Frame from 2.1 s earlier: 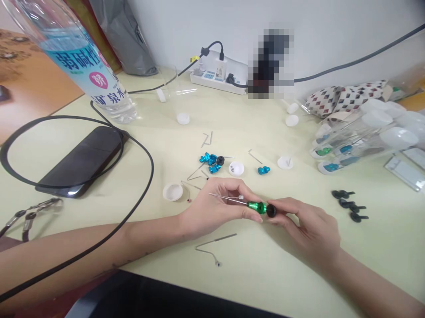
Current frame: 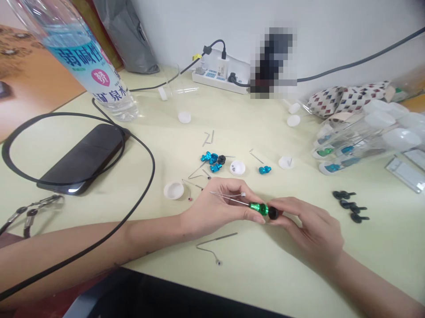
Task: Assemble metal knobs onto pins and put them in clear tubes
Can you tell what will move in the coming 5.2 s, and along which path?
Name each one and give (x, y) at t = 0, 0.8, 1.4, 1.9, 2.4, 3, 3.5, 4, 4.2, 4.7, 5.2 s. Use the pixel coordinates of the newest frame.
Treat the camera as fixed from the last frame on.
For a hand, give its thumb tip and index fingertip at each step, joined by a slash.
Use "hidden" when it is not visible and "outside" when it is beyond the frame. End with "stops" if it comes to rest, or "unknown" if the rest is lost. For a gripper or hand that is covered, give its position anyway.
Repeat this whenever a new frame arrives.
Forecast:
green metal knob assembly with wire pins and black thumbscrew: (259, 208) (259, 209) (258, 205) (259, 206) (259, 207) (257, 202) (256, 195) (264, 176) (269, 173) (266, 178) (266, 174)
left hand: (268, 224)/(264, 207) (267, 225)/(265, 209) (266, 219)/(263, 204) (267, 221)/(264, 206) (266, 222)/(264, 206) (266, 216)/(261, 201) (263, 207)/(259, 196) (270, 186)/(262, 176) (269, 184)/(261, 175) (269, 187)/(263, 178) (267, 183)/(262, 175)
right hand: (273, 216)/(267, 208) (275, 217)/(267, 209) (277, 212)/(270, 205) (275, 212)/(268, 207) (277, 215)/(267, 209) (275, 209)/(269, 204) (266, 218)/(261, 192) (261, 194)/(272, 170) (257, 192)/(271, 166) (260, 194)/(271, 170) (258, 194)/(267, 167)

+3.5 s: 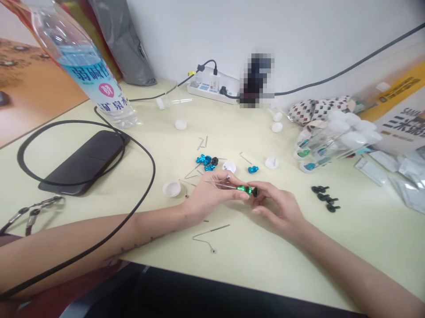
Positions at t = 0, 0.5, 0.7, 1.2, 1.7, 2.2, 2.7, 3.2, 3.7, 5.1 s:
green metal knob assembly with wire pins and black thumbscrew: (244, 189) (251, 173) (255, 170) (252, 174) (253, 171) (254, 170) (248, 169) (247, 167) (246, 167) (243, 173)
left hand: (250, 198)/(247, 190) (255, 180)/(249, 173) (254, 179)/(248, 172) (254, 181)/(250, 174) (253, 178)/(249, 172) (253, 177)/(248, 170) (247, 177)/(243, 169) (246, 176)/(240, 168) (246, 176)/(241, 169) (247, 182)/(245, 173)
right hand: (254, 209)/(249, 187) (249, 189)/(258, 168) (246, 187)/(257, 165) (248, 188)/(257, 168) (247, 188)/(254, 166) (246, 190)/(253, 164) (248, 190)/(253, 164) (250, 188)/(253, 166) (249, 187)/(252, 165) (255, 182)/(254, 175)

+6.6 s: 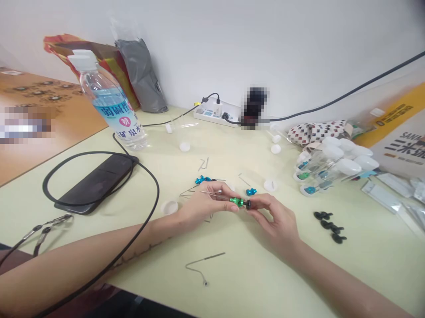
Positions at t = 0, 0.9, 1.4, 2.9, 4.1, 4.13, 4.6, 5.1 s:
green metal knob assembly with wire pins and black thumbscrew: (237, 201) (238, 210) (238, 208) (238, 213) (237, 208) (237, 209) (238, 212) (238, 213)
left hand: (240, 210)/(237, 200) (243, 219)/(239, 209) (244, 216)/(242, 207) (243, 223)/(240, 212) (241, 215)/(239, 207) (241, 216)/(239, 207) (244, 220)/(241, 212) (243, 221)/(242, 212)
right hand: (251, 211)/(249, 203) (253, 217)/(245, 209) (254, 215)/(246, 206) (250, 220)/(247, 215) (249, 218)/(248, 207) (250, 217)/(249, 208) (251, 218)/(247, 212) (250, 219)/(246, 213)

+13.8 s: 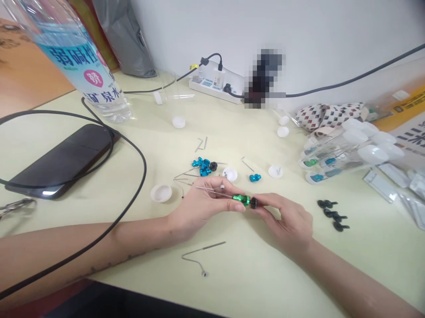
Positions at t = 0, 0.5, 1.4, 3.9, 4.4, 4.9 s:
green metal knob assembly with wire pins and black thumbscrew: (242, 200) (243, 202) (242, 201) (242, 196) (245, 207) (245, 211)
left hand: (248, 208)/(244, 199) (249, 211)/(245, 201) (248, 209)/(245, 200) (245, 202)/(240, 195) (250, 216)/(246, 205) (251, 222)/(249, 211)

